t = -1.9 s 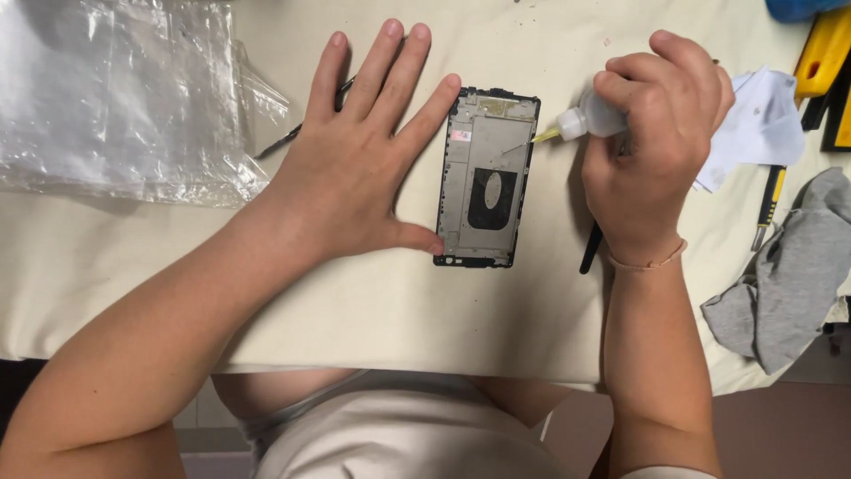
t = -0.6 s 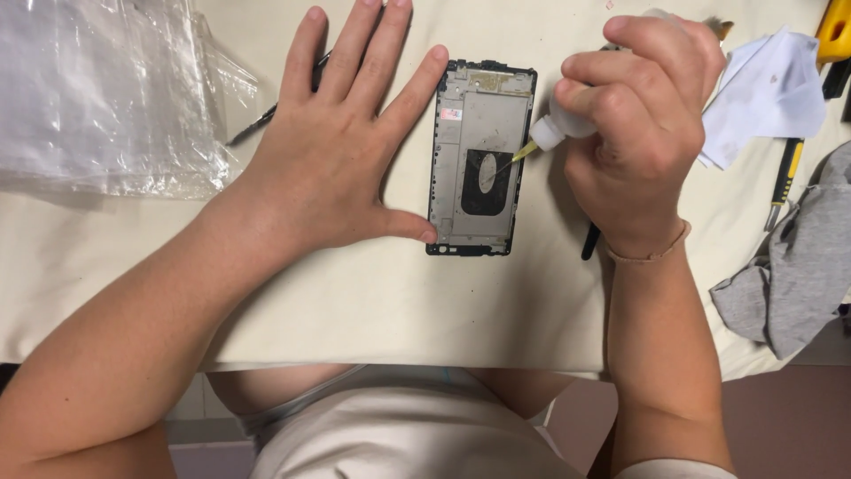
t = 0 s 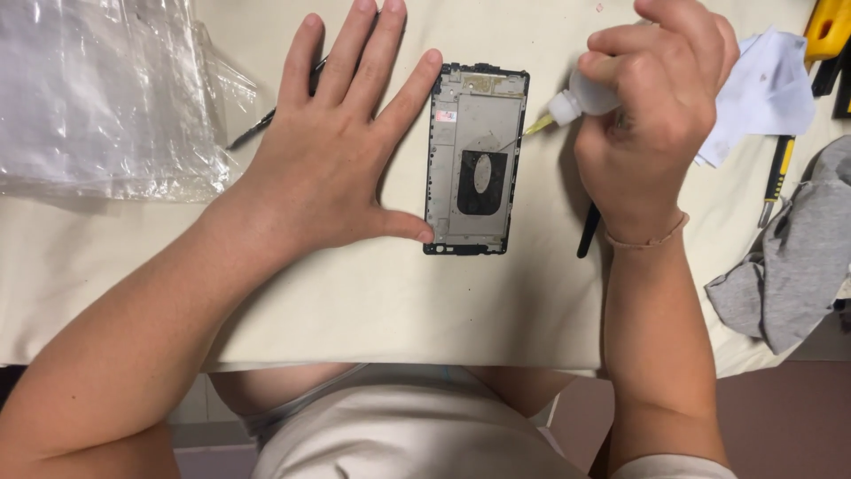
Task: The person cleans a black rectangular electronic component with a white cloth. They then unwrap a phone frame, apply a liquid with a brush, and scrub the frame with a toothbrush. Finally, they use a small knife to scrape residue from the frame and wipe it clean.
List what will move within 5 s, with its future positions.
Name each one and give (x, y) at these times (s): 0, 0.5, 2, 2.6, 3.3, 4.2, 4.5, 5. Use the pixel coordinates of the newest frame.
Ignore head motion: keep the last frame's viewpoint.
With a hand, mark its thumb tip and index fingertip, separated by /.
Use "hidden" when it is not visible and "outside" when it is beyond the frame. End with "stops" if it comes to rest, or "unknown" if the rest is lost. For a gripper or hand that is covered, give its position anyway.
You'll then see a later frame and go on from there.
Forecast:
needle-tip squeeze bottle: (598, 90) (679, 7) (608, 28) stops
blue double-ended brush: hidden hidden (620, 195) (625, 203) (607, 178) (601, 233) (603, 166) (620, 158)
left hand: (429, 240)/(436, 50) (446, 207)/(434, 7) (425, 259)/(440, 58) stops
right hand: (611, 65)/(592, 74) (601, 34)/outside (524, 176)/(511, 176) (513, 202)/(507, 210) (504, 144)/(501, 144) (497, 226)/(486, 227) (502, 128)/(499, 130) (513, 124)/(512, 126)

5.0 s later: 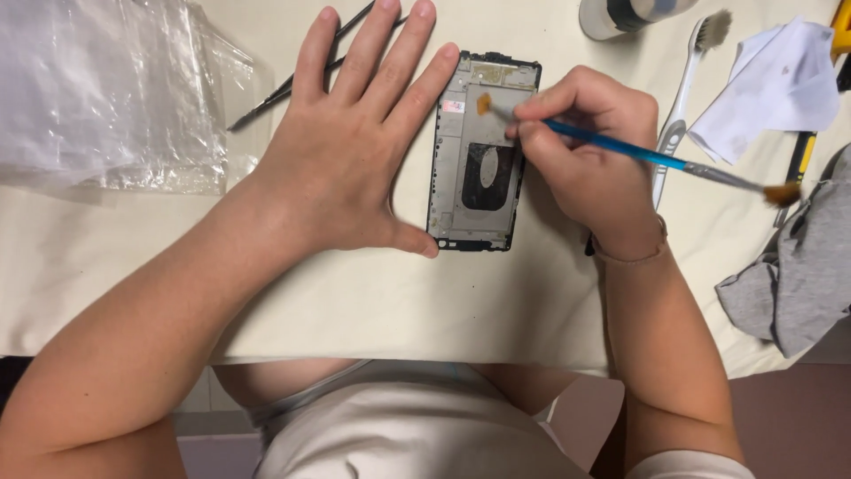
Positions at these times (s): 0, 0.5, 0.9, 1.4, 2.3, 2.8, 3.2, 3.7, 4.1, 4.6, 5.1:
blue double-ended brush: (638, 153) (646, 150) (673, 176) (669, 197) (657, 193) (615, 229) (651, 231) (660, 180) (609, 209) (576, 202) (605, 248)
right hand: (525, 116)/(524, 118) (538, 112)/(533, 111) (546, 172)/(537, 182) (545, 185)/(535, 198) (545, 206)/(542, 222) (503, 223)/(496, 230) (543, 231)/(552, 247) (566, 125)/(551, 124) (555, 157)/(554, 154) (510, 156)/(516, 141) (507, 230)/(503, 233)

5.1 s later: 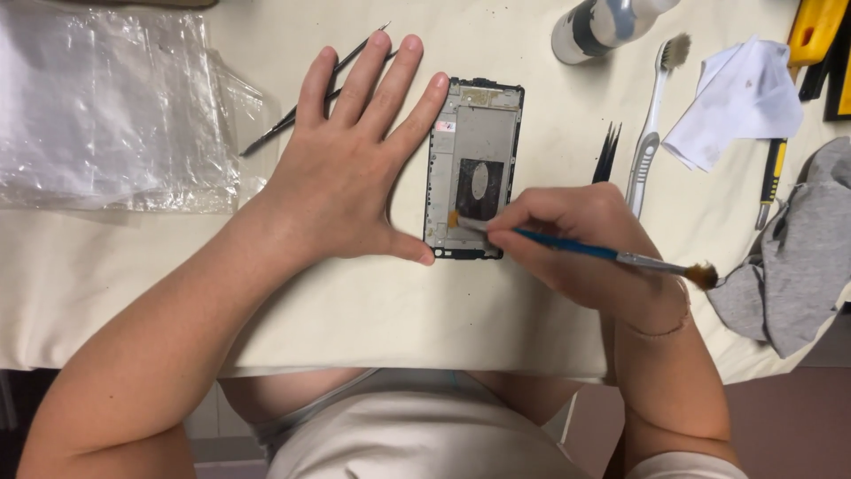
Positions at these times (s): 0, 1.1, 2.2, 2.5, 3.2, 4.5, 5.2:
gray and black phone frame: (473, 169) (473, 169) (473, 169) (473, 169) (473, 169) (451, 163) (449, 163)
needle-tip squeeze bottle: (606, 23) (606, 23) outside outside outside stops
blue double-ended brush: (580, 247) (662, 225) (668, 117) stops
long black open tweezers: (296, 113) (296, 113) (379, 46) (378, 57) (491, 148) (472, 183) (469, 191)
left hand: (426, 265)/(443, 77) (427, 224)/(451, 52) (379, 47)/(363, 45) (386, 59)/(372, 44) (471, 179)/(462, 179) (396, 238)/(446, 94) (397, 240)/(444, 94)
right hand: (497, 238)/(494, 241) (571, 236)/(582, 214) outside outside (480, 162)/(464, 145) (489, 189)/(477, 193) (492, 200)/(473, 198)

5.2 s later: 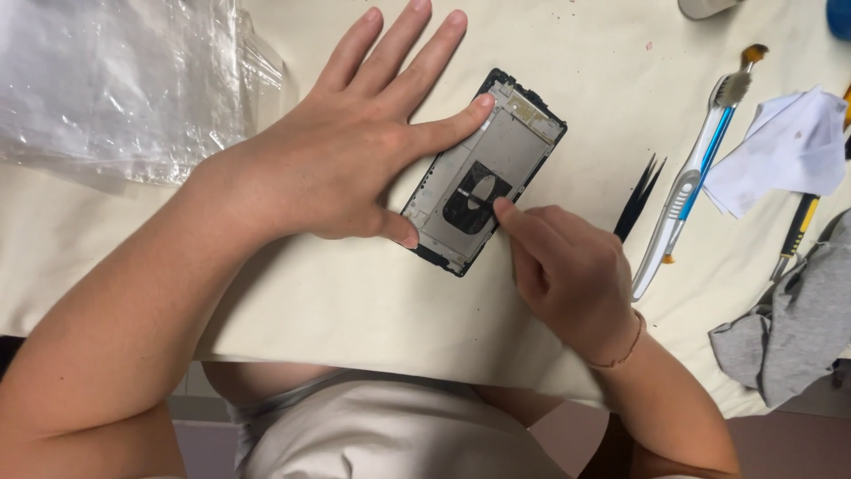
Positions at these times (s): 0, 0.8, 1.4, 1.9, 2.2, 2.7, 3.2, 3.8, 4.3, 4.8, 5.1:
gray and black phone frame: (480, 173) (485, 170) (485, 170) (488, 169) (491, 181) (500, 181) stops
long black open tweezers: (497, 206) (515, 198) (508, 219) (529, 201) (633, 162) (616, 169) stops
white and gray toothbrush: (686, 184) (686, 184) (686, 184) (686, 184) (686, 184) (682, 190) (547, 267) (533, 261) (554, 204) (563, 213) (544, 269)
left hand: (414, 247)/(491, 102) (413, 243)/(496, 101) (414, 245)/(495, 100) (412, 245)/(496, 97) (425, 257)/(496, 100) (475, 275)/(466, 108) (487, 273)/(465, 110) stops
right hand: (521, 220)/(502, 215) (533, 206)/(523, 214) (532, 228)/(518, 226) (538, 213)/(541, 222) (612, 155)/(633, 146) (676, 206)/(692, 202) (552, 300)/(540, 239) (539, 291)/(530, 230) (557, 240)/(551, 175) (575, 250)/(559, 185) (559, 314)/(537, 252)

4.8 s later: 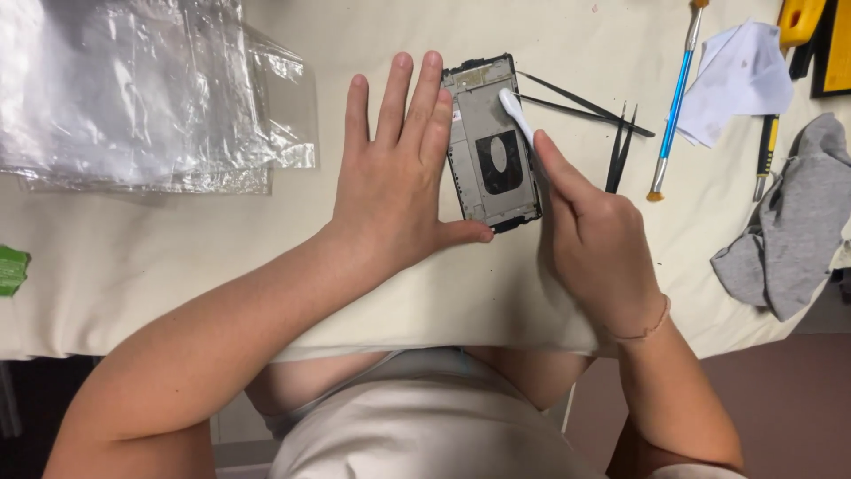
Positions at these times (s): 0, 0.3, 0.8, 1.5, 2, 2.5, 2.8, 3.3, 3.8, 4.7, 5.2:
gray and black phone frame: (491, 144) (488, 144) (490, 143) (491, 146) (490, 148) (490, 146) (490, 148) (490, 146) (489, 146) (490, 160) (484, 162)
white and gray toothbrush: (548, 162) (544, 221) (520, 215) (549, 236) (539, 196) (550, 193) (547, 218) (561, 202) (550, 242) (551, 167) (561, 154)
left hand: (490, 239)/(445, 88) (491, 237)/(446, 87) (491, 239)/(447, 87) (490, 241)/(448, 85) (491, 244)/(445, 87) (489, 243)/(447, 84) (491, 244)/(451, 82) (491, 246)/(442, 94) (486, 247)/(442, 97) (446, 242)/(480, 91) (423, 235)/(479, 100)
right hand: (564, 192)/(540, 138) (564, 262)/(532, 205) (532, 256)/(509, 202) (565, 272)/(534, 220) (552, 229)/(525, 179) (567, 234)/(537, 178) (564, 254)/(533, 201) (569, 235)/(542, 182) (561, 281)/(528, 225) (594, 196)/(531, 163) (598, 189)/(546, 146)

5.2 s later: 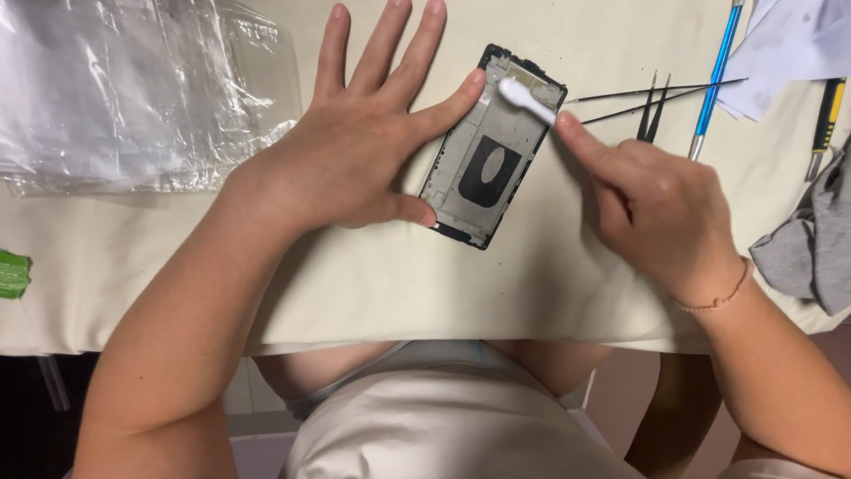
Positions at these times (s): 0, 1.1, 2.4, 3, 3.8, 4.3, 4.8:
white and gray toothbrush: (578, 136) (574, 187) (511, 245) (519, 225) (518, 221) (552, 217) (768, 186)
left hand: (428, 226)/(485, 76) (419, 214)/(487, 90) (417, 216)/(483, 89) (415, 218)/(482, 88) (414, 219)/(482, 94) (414, 217)/(483, 89) (411, 222)/(465, 92)
right hand: (623, 171)/(564, 125) (613, 228)/(564, 172) (548, 273)/(492, 235) (561, 255)/(501, 218) (565, 255)/(502, 211) (574, 250)/(539, 199) (748, 187)/(819, 144)

